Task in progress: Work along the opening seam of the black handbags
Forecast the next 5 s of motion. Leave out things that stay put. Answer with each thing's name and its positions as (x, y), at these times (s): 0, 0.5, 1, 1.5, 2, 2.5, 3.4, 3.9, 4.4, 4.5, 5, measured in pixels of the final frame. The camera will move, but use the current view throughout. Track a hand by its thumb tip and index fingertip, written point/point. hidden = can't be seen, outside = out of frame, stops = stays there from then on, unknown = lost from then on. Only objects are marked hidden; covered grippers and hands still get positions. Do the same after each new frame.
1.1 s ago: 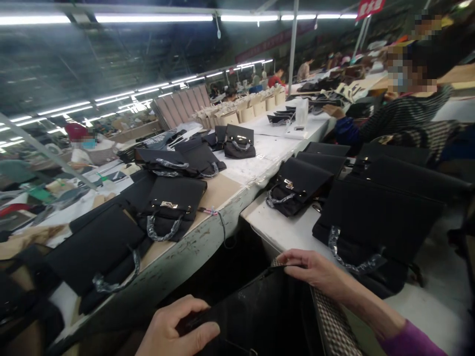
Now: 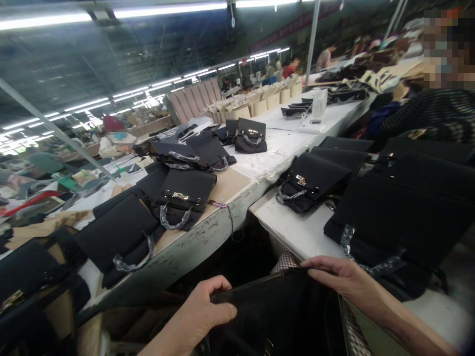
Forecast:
black handbag with plastic-wrapped handles: (276, 316) (271, 307) (273, 309) (274, 311) (267, 308) (275, 307) (283, 306) (290, 307) (294, 305) (295, 305) (300, 305)
left hand: (237, 311)/(231, 303) (235, 285)/(234, 290) (238, 288)/(230, 298) (240, 293)/(229, 298) (226, 295)/(222, 283) (243, 286)/(243, 285) (274, 290)/(273, 279) (289, 287)/(289, 280) (285, 275)/(284, 279) (286, 274)/(284, 279) (288, 274)/(295, 280)
right hand: (305, 269)/(299, 271) (304, 265)/(298, 268) (304, 266)/(298, 269) (308, 269)/(301, 271) (299, 267)/(293, 271) (305, 266)/(299, 270) (312, 271)/(304, 271) (318, 274)/(307, 272) (320, 276)/(309, 274) stops

